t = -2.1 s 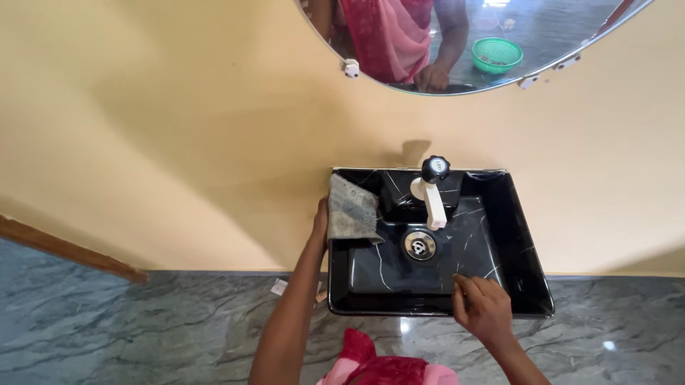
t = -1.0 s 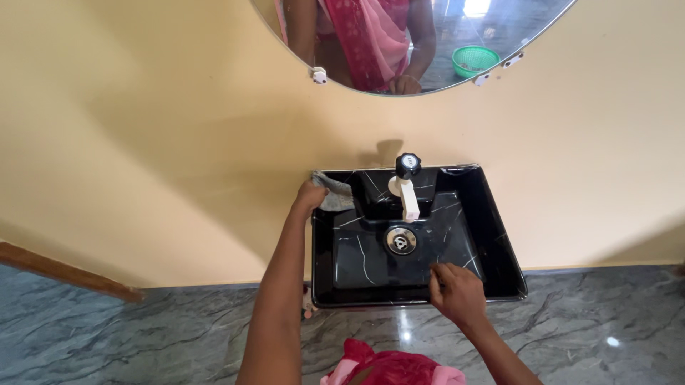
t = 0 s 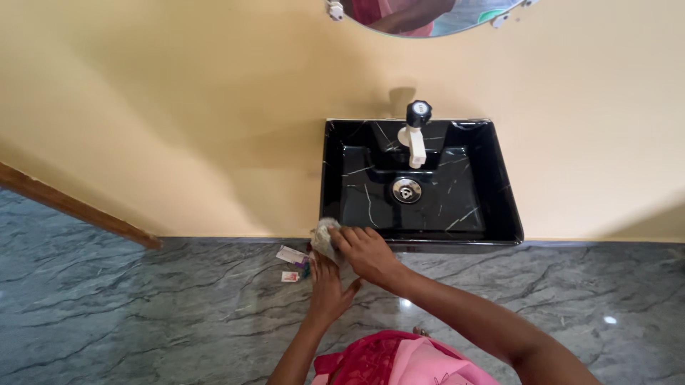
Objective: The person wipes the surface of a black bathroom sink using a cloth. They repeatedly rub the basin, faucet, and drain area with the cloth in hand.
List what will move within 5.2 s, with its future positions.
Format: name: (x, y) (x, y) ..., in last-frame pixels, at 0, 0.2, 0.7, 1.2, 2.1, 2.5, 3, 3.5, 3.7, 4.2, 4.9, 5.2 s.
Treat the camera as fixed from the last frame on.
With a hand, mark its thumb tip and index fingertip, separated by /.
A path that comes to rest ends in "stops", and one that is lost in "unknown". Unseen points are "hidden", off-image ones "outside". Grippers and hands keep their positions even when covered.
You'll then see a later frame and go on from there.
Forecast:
gray cleaning cloth: (326, 238) (344, 242) (488, 251) (368, 260) (515, 252) (505, 220) (489, 176) (505, 232) (491, 178) (493, 189) (489, 264) (412, 263)
left hand: (360, 280)/(330, 251) (362, 274)/(338, 252) (446, 255)/(479, 250) (350, 269)/(356, 253) (467, 262)/(504, 247) (539, 268)/(526, 226) (515, 153)/(504, 142) (530, 217)/(517, 181) (525, 165)/(512, 128) (520, 178)/(510, 148) (439, 272)/(458, 261) (384, 273)/(385, 267)
right hand: (349, 250)/(332, 226) (392, 250)/(380, 233) (509, 261)/(520, 248) (395, 268)/(381, 255) (500, 269)/(506, 249) (504, 236)/(505, 222) (496, 160)/(479, 157) (500, 230)/(477, 229) (485, 184)/(466, 191) (495, 188)/(474, 192) (473, 278)/(496, 261) (433, 276)/(434, 263)

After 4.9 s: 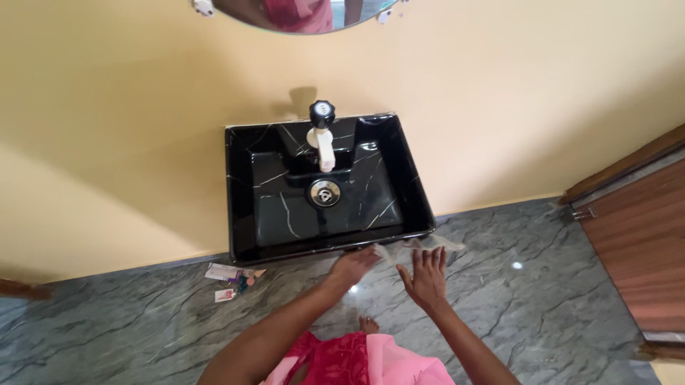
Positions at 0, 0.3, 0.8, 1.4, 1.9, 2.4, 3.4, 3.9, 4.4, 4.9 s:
gray cleaning cloth: (412, 249) (342, 262) (258, 250) (403, 234) (278, 254) (257, 231) (247, 179) (253, 215) (271, 178) (293, 216)
left hand: (369, 265)/(385, 251) (317, 277)/(317, 271) (252, 282)/(253, 262) (422, 267)/(404, 229) (303, 279)/(273, 243) (254, 226)/(240, 216) (248, 188)/(233, 172) (271, 236)/(246, 199) (306, 179)/(274, 155) (305, 244)/(296, 225)
right hand: (399, 266)/(417, 246) (363, 271)/(361, 258) (286, 275)/(265, 261) (421, 255)/(415, 225) (308, 265)/(291, 243) (301, 206)/(296, 200) (306, 218)/(304, 215) (297, 237)/(293, 232) (310, 234)/(306, 229) (307, 227)/(292, 216)

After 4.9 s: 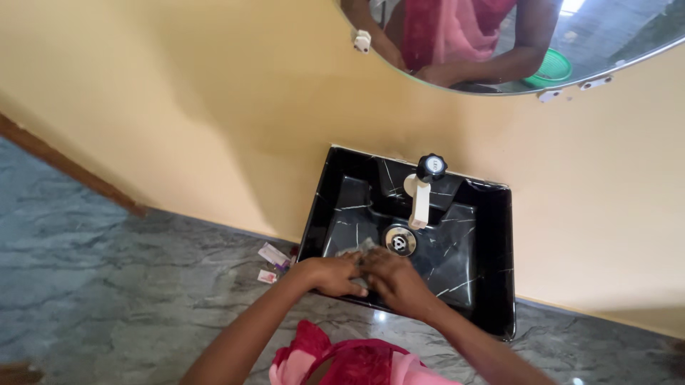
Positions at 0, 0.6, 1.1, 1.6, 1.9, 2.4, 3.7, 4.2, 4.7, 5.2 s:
gray cleaning cloth: (362, 260) (353, 180) (380, 207) (378, 177) (441, 196) (457, 186) (476, 301) (453, 235) (341, 245) (337, 218)
left hand: (363, 292)/(361, 266) (345, 248)/(339, 236) (348, 249)/(341, 239) (346, 249)/(336, 237) (392, 228)/(391, 183) (395, 236)/(402, 187) (393, 242)/(402, 187) (389, 237)/(401, 187) (375, 228)/(402, 192) (378, 225)/(401, 191)
right hand: (373, 279)/(362, 262) (341, 209)/(349, 189) (386, 237)/(379, 215) (386, 208)/(380, 182) (426, 226)/(437, 197) (428, 224)/(443, 185) (473, 312)/(505, 329) (429, 276)/(447, 237) (351, 273)/(345, 258) (341, 268)/(337, 260)

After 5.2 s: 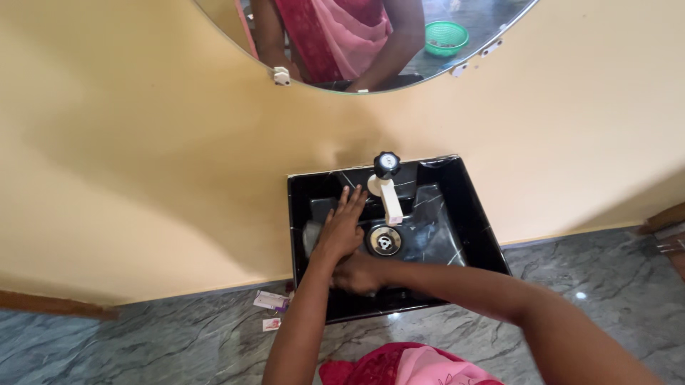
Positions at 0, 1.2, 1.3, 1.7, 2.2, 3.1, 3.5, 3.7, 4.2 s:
gray cleaning cloth: (315, 240) (315, 210) (319, 219) (409, 232) (425, 269) (398, 246) (426, 263) (419, 256) (410, 266)
left hand: (355, 232)/(364, 193) (372, 222)/(363, 196) (372, 221)/(362, 197) (374, 220)/(362, 195) (392, 231)/(381, 224) (350, 240)/(354, 222) (398, 279)/(396, 257) (377, 257)/(380, 251) (404, 288)/(391, 258)
right hand: (337, 285)/(330, 279) (313, 241)/(306, 213) (337, 263)/(326, 240) (393, 268)/(391, 238) (442, 250)/(427, 243) (449, 252)/(429, 225) (440, 267)/(430, 249) (454, 246)/(440, 233) (436, 279)/(427, 259)

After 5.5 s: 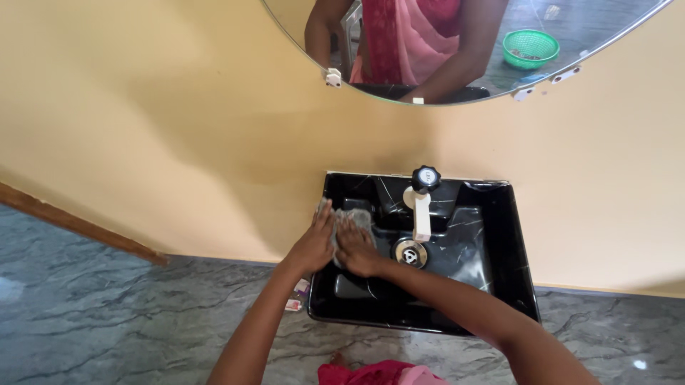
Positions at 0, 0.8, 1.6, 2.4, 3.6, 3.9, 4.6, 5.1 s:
gray cleaning cloth: (351, 228) (482, 309) (506, 252) (503, 209) (394, 328) (323, 300) (342, 198) (338, 193)
left hand: (331, 243)/(334, 215) (480, 330)/(450, 308) (542, 277)/(514, 237) (550, 234)/(511, 202) (352, 361)/(358, 337) (303, 330)/(308, 301) (336, 188)/(326, 180) (337, 185)/(326, 171)
right hand: (335, 251)/(337, 221) (494, 339)/(486, 314) (520, 274)/(505, 277) (497, 216)/(483, 208) (397, 331)/(396, 320) (312, 318)/(297, 298) (467, 366)/(461, 353) (466, 383)/(465, 370)

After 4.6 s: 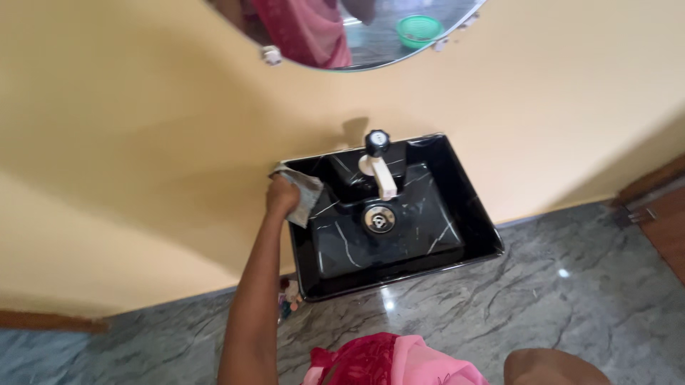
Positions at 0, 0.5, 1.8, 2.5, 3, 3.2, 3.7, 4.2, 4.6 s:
gray cleaning cloth: (301, 194) (295, 190) (420, 271) (394, 269) (313, 286) (313, 274) (303, 202) (302, 194) (306, 219)
left hand: (293, 185)/(280, 181) (293, 182)/(277, 172) (413, 296)/(400, 264) (384, 285)/(382, 281) (301, 310)/(290, 286) (308, 280)/(300, 262) (300, 201)/(287, 202) (302, 182)/(298, 186) (307, 217)/(296, 195)
right hand: (464, 281)/(456, 274) (465, 301)/(461, 293) (438, 275)/(434, 258) (402, 291)/(410, 272) (310, 318)/(314, 297) (310, 314)/(313, 284) (283, 236)/(289, 213) (289, 215)/(293, 192) (295, 252)/(305, 226)

